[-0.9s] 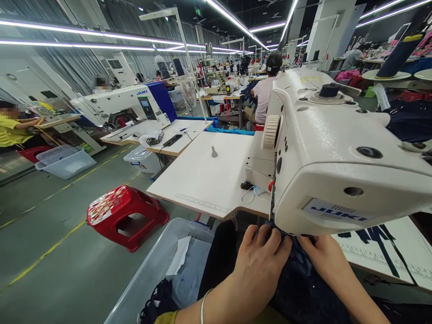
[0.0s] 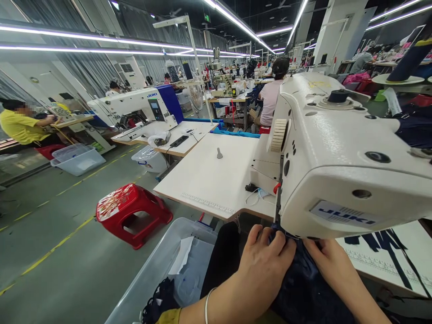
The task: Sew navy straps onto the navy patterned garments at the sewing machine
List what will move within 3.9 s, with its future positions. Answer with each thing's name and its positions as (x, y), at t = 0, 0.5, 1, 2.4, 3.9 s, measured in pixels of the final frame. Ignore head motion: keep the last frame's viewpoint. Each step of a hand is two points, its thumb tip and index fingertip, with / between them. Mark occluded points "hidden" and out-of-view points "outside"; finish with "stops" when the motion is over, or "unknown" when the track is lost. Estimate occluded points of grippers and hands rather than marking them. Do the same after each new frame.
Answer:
navy patterned garment: (304, 283) (301, 283) (306, 287) (307, 285) (341, 295)
left hand: (283, 252)/(295, 240) (286, 270)/(295, 248) (298, 282)/(299, 249) (299, 276)/(297, 246) (316, 321)/(306, 276)
right hand: (303, 235)/(302, 234) (303, 238)/(302, 236) (305, 237)/(306, 236) (305, 237)/(304, 237) (357, 277)/(343, 270)

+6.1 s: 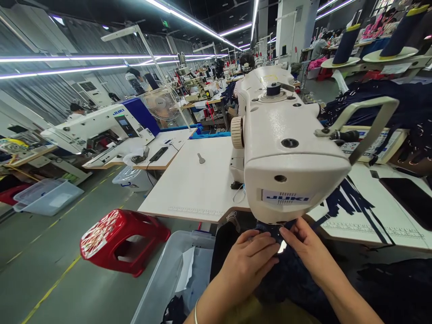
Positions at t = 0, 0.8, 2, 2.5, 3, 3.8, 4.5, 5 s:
navy patterned garment: (287, 277) (293, 273) (297, 268) (296, 266) (295, 268) (299, 269) (295, 259) (290, 259)
left hand: (276, 258)/(282, 248) (279, 256)/(280, 241) (282, 248)/(281, 230) (287, 254)/(279, 232) (287, 258)/(277, 232) (287, 255)/(282, 231) (282, 251)/(275, 230) (281, 249)/(282, 233)
right hand: (281, 227)/(282, 227) (282, 215)/(281, 212) (276, 212)/(274, 211) unknown

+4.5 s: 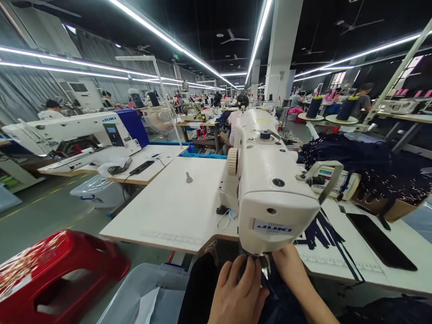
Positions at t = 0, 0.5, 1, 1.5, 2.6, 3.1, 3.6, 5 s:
navy patterned garment: (280, 297) (275, 298) outside outside (279, 317) (293, 309) (303, 310) (276, 320)
left hand: (267, 287)/(261, 263) (267, 285)/(267, 266) outside (258, 305)/(270, 283) (266, 282)/(263, 261) (261, 282)/(261, 261) outside/(269, 266) (249, 292)/(262, 272)

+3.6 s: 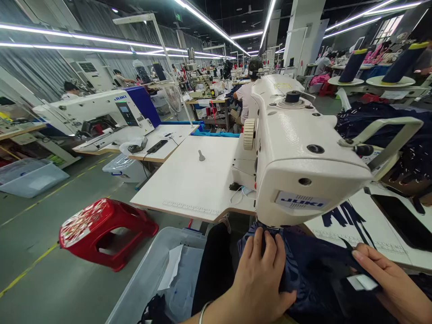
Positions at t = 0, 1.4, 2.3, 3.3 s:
navy patterned garment: (314, 274) (287, 280) (286, 278) (283, 276)
left hand: (303, 290)/(283, 236) (261, 256)/(274, 241) (266, 253)/(275, 239) (265, 255)/(271, 238)
right hand: (351, 246)/(366, 266) (281, 233)/(270, 223) (282, 229)/(271, 225) (280, 233)/(271, 225)

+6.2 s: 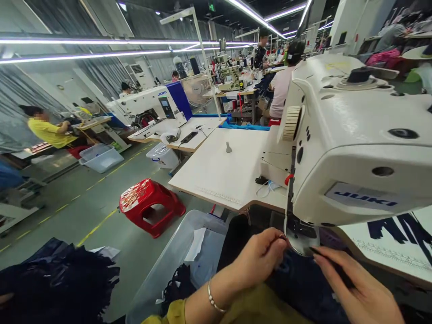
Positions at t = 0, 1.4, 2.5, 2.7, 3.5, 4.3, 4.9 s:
navy patterned garment: (304, 281) (314, 299) (300, 280) (304, 284) (320, 286) (323, 278) (314, 272)
left hand: (283, 238)/(286, 247) (293, 271)/(301, 272) (283, 253)/(285, 254) (299, 274)/(294, 271) (308, 284)/(304, 286) (315, 287)/(310, 288) (299, 240)/(307, 238)
right hand: (320, 263)/(314, 253) (317, 271)/(304, 258) (310, 270)/(304, 272) (305, 263)/(298, 261) (314, 278)/(309, 268) (321, 289)/(324, 299) (314, 237)/(313, 235)

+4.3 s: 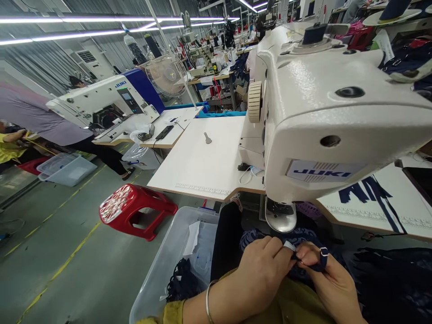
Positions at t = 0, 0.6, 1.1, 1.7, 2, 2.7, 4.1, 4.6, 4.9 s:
navy patterned garment: (300, 250) (291, 247) (298, 252) (303, 249) (302, 248) (303, 246) (283, 251) (263, 238) (271, 248)
left hand: (293, 261)/(289, 262) (277, 221)/(284, 217) (284, 236)/(292, 225) (290, 231)/(287, 212) (290, 231)/(288, 212) (289, 231)/(285, 213) (236, 216)/(234, 211) (232, 236)/(228, 230) (265, 233)/(269, 241)
right hand: (299, 260)/(302, 268) (290, 215)/(290, 213) (292, 199)/(288, 193) (288, 191)/(284, 195) (287, 190)/(282, 194) (297, 196)/(286, 200) (356, 308)/(361, 316) (296, 242)/(295, 244) (313, 259)/(308, 257)

